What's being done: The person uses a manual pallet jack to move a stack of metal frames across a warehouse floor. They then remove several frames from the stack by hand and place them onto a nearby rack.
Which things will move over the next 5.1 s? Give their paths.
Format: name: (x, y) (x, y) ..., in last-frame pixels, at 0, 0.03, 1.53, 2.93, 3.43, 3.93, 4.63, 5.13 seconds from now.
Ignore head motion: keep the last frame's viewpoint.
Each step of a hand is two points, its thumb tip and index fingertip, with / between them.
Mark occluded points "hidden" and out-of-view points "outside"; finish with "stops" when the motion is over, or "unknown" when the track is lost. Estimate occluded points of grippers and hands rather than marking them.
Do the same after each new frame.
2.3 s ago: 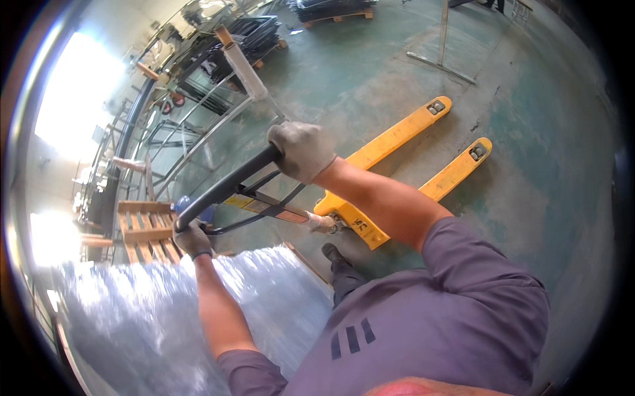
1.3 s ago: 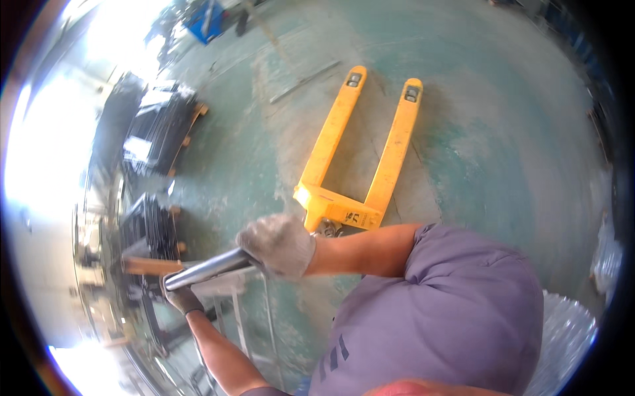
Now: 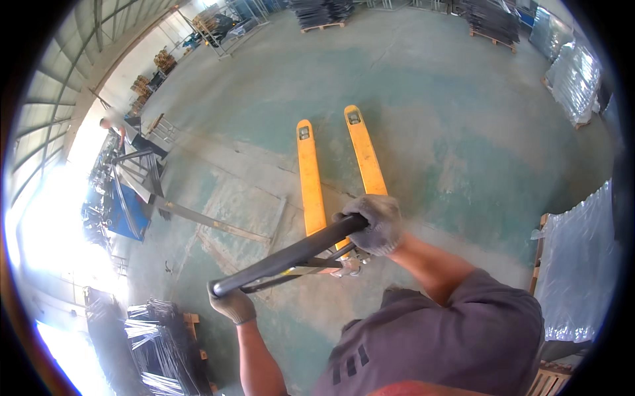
yellow manual pallet jack: (342, 243) (340, 234) (290, 46) (301, 10) (295, 7) (287, 3) (283, 2) outside
left hand: (224, 280)/(228, 281) (221, 270)/(224, 271) (243, 68)/(243, 66) (284, 11)/(283, 11) (285, 9)/(284, 7) (262, 10)/(262, 9) (265, 5)/(265, 4) outside
right hand: (340, 218)/(350, 213) (334, 209)/(344, 204) (300, 28)/(303, 26) outside outside outside outside outside

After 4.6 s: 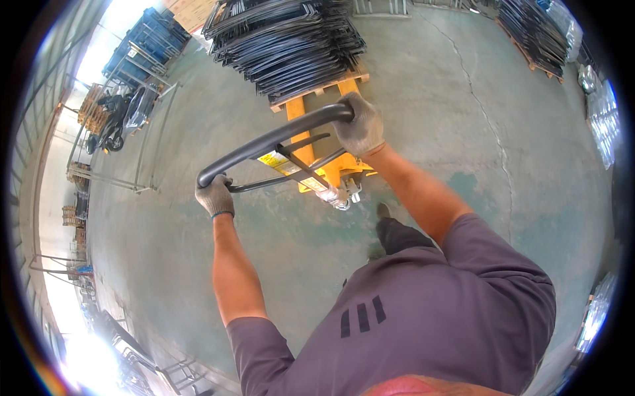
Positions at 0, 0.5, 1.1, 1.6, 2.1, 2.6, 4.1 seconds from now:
yellow manual pallet jack: (332, 168) (311, 112) (287, 102) (293, 107) (303, 108) (315, 103) (301, 84)
left hand: (222, 178)/(218, 171) (222, 114)/(220, 110) (222, 112)/(223, 107) (278, 246)/(278, 243) (283, 232)/(285, 229) (302, 229)/(301, 230) (288, 219)/(295, 216)
right hand: (335, 111)/(338, 106) (318, 54)/(323, 50) (300, 97)/(303, 87) (352, 233)/(346, 221) (346, 221)/(344, 207) (356, 211)/(347, 199) (340, 213)/(343, 212)

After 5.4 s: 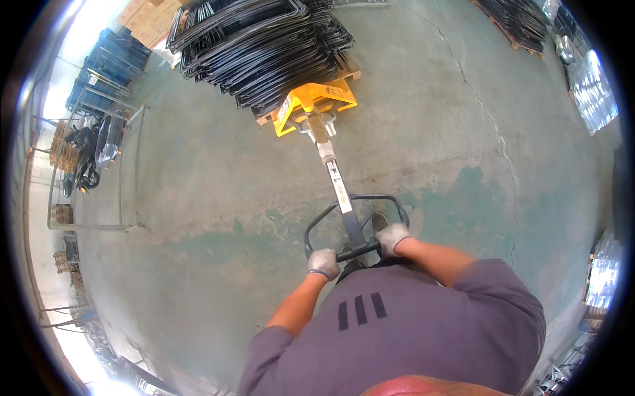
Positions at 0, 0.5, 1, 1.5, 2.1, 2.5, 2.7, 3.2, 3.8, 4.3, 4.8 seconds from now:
yellow manual pallet jack: (311, 99) (307, 112) (310, 114) (309, 106) (298, 115) (303, 111) (302, 115) (314, 120) (308, 135) (318, 118) (324, 128)
stack of black metal frames on a wooden pallet: (265, 49) (265, 49) (265, 49) (265, 49) (265, 49) (265, 49) (265, 49) (265, 49) (247, 107) (274, 71) (288, 87)
left hand: (331, 265)/(332, 261) (285, 193)/(286, 191) (312, 245)/(314, 242) (322, 259)/(322, 256) (279, 193)/(280, 191) (323, 268)/(324, 266) (293, 229)/(294, 227) (313, 255)/(313, 252) (292, 252)/(295, 247) (296, 251)/(298, 247) (310, 255)/(312, 250)
right hand: (386, 247)/(386, 243) (362, 163)/(362, 158) (387, 229)/(390, 223) (386, 240)/(385, 235) (358, 172)/(357, 167) (375, 258)/(378, 253) (362, 218)/(364, 208) (366, 247)/(369, 241) (350, 243)/(351, 235) (352, 244)/(353, 236) (368, 241)/(368, 235)

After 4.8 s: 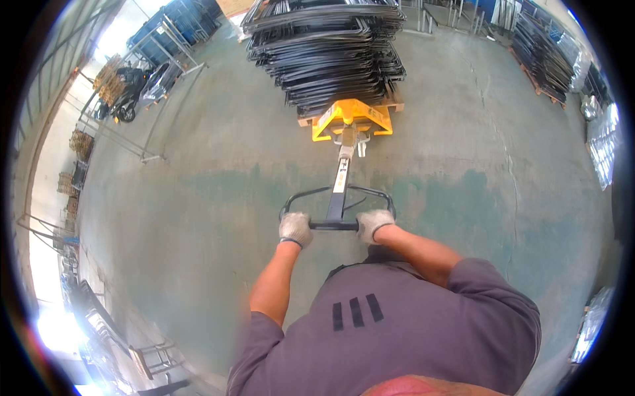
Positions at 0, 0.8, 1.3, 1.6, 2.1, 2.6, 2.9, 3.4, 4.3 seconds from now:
yellow manual pallet jack: (350, 114) (348, 116) (347, 115) (351, 110) (386, 93) (405, 120) (398, 96) (384, 81) (403, 81)
stack of black metal frames on a wooden pallet: (327, 52) (342, 71) (343, 69) (342, 63) (384, 47) (400, 62) (397, 45) (396, 36) (407, 22)
left hand: (303, 229)/(307, 226) (317, 230)/(320, 228) (319, 228)/(321, 224) (319, 230)/(321, 227) (362, 228)/(361, 224) (392, 231)/(390, 229) (399, 229)/(397, 227) (405, 222)/(401, 219) (434, 221)/(430, 215)
right hand: (363, 231)/(365, 227) (374, 229)/(378, 222) (375, 227)/(378, 219) (378, 226)/(379, 221) (414, 218)/(413, 210) (440, 222)/(441, 209) (454, 213)/(451, 200) (451, 200)/(449, 191) (475, 191)/(470, 186)

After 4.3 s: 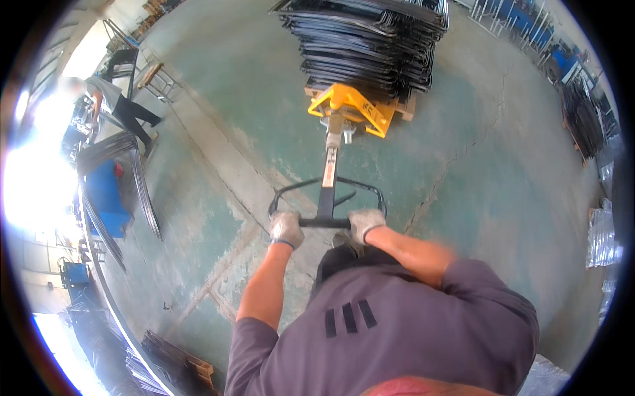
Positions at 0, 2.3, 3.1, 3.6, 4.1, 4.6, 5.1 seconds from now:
yellow manual pallet jack: (343, 100) (323, 105) (297, 35) (191, 31) outside outside outside
stack of black metal frames on a wooden pallet: (367, 42) (338, 63) outside outside outside outside outside
left hand: (293, 229)/(297, 223) (294, 222)/(298, 218) (216, 188)/(223, 180) (143, 63)/(144, 54) outside outside outside
right hand: (351, 231)/(355, 224) (357, 222)/(357, 216) (336, 186)/(348, 176) (224, 45)/(233, 27) outside outside outside

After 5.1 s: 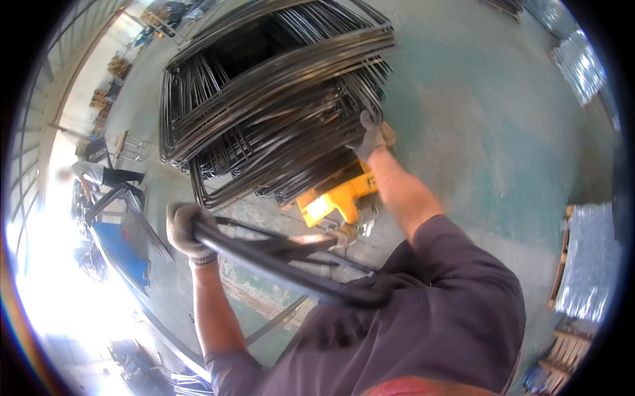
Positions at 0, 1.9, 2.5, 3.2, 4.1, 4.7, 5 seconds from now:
yellow manual pallet jack: (340, 201) (404, 100) (365, 180) (365, 180) (365, 180) (365, 180) (368, 77)
stack of black metal frames on a wooden pallet: (278, 94) (341, 2) (324, 18) (298, 20) (321, 29) (320, 37) (315, 27)
left hand: (209, 202)/(203, 204) (258, 175)/(238, 160) (382, 69)/(369, 71) (313, 48)/(316, 56) (330, 61)/(333, 69) (470, 286)/(427, 252) (420, 186)/(383, 161)
right hand: (368, 110)/(362, 111) (359, 30)/(355, 33) (365, 30)/(364, 36) (355, 29)/(355, 35) (356, 38)/(355, 43) (364, 40)/(366, 43) (363, 35)/(365, 38)

